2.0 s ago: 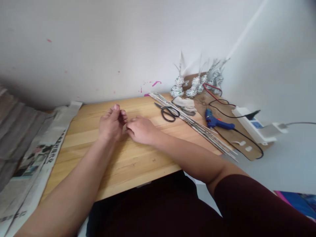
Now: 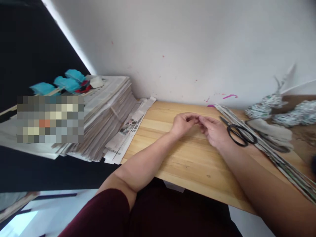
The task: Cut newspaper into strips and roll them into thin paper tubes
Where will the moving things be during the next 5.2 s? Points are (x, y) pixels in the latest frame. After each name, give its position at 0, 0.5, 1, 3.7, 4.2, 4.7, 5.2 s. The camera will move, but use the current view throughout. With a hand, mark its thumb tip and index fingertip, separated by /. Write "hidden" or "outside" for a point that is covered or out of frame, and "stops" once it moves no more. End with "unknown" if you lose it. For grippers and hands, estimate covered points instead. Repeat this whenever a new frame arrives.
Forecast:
thin white rolled paper tube: hidden hidden hidden (297, 150) (295, 148) (245, 139) (245, 139)
left hand: (200, 120)/(202, 118) (204, 122)/(204, 117) (191, 134)/(202, 135) unknown

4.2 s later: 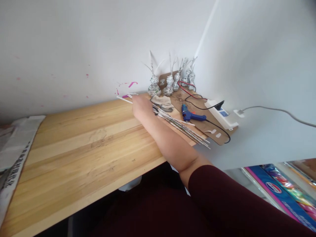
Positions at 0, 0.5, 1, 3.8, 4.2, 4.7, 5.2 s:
long newspaper strip with a photo: (7, 166) (7, 166) outside (120, 160) (120, 160) (120, 159) (125, 151)
thin white rolled paper tube: (154, 111) (139, 121) stops
right hand: (135, 102)/(133, 102) (117, 118)/(119, 118) (122, 116)/(124, 110) (95, 119)/(103, 117) (92, 120)/(99, 121) (92, 120)/(93, 121) (96, 113)/(99, 116)

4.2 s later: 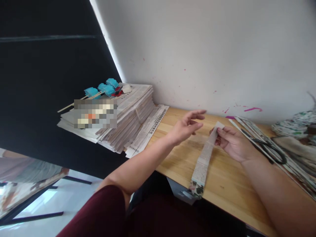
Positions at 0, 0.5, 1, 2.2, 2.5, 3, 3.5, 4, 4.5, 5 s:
long newspaper strip with a photo: (200, 171) (202, 170) (211, 167) (199, 165) (202, 168) (202, 168) (206, 171) (205, 170) (203, 169) (202, 167)
left hand: (207, 123)/(207, 115) (214, 129)/(222, 128) (219, 131)/(214, 131) (212, 123)/(207, 123) (215, 130)/(211, 130) (220, 132)/(216, 132) (220, 133)/(215, 133) (216, 132)/(213, 132) (216, 131)/(216, 133) (220, 129)/(217, 131)
right hand: (217, 130)/(214, 132) (215, 130)/(211, 129) (218, 125)/(213, 127) (205, 160)/(213, 164) (218, 128)/(214, 130) (215, 130)/(214, 129) (216, 127)/(222, 134) (288, 141)/(294, 142) (299, 138)/(295, 143) (225, 124)/(219, 130)

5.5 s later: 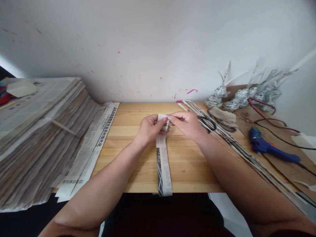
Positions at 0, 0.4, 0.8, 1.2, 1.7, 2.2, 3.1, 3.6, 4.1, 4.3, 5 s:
left hand: (170, 117)/(168, 121) (171, 120)/(169, 123) (169, 116)/(169, 120) (171, 117)/(167, 122) (170, 125)/(170, 123) (170, 122)/(169, 124) (172, 123)/(172, 127) (171, 120)/(172, 124) (171, 124)/(171, 121) stops

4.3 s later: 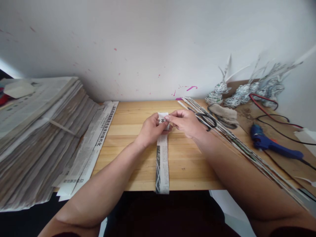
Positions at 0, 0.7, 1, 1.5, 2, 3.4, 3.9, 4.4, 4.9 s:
left hand: (170, 122)/(168, 118) (171, 123)/(169, 119) (170, 124)/(169, 120) (170, 125)/(171, 119) (171, 123)/(169, 117) (168, 118)/(170, 120) (166, 114)/(171, 115) stops
right hand: (163, 116)/(167, 119) (167, 115)/(167, 117) (167, 114)/(167, 117) (164, 113)/(172, 118) (165, 115)/(167, 118) (167, 110)/(170, 118) (162, 119)/(167, 122) (166, 116)/(169, 122) (164, 117)/(168, 123)

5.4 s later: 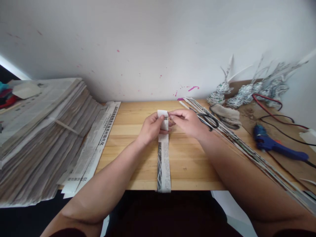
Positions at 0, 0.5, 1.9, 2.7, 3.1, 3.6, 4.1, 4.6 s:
left hand: (166, 115)/(169, 115) (169, 115)/(171, 113) (170, 117)/(172, 121) (171, 119)/(171, 117) (171, 120)/(170, 117) (172, 122)/(171, 117) (174, 124)/(173, 118) (176, 126)/(173, 123)
right hand: (170, 117)/(167, 118) (166, 117)/(167, 123) (167, 118)/(167, 118) (166, 117)/(167, 121) (168, 114)/(169, 121) (168, 114)/(171, 124) (164, 117)/(172, 123) (167, 112)/(174, 120)

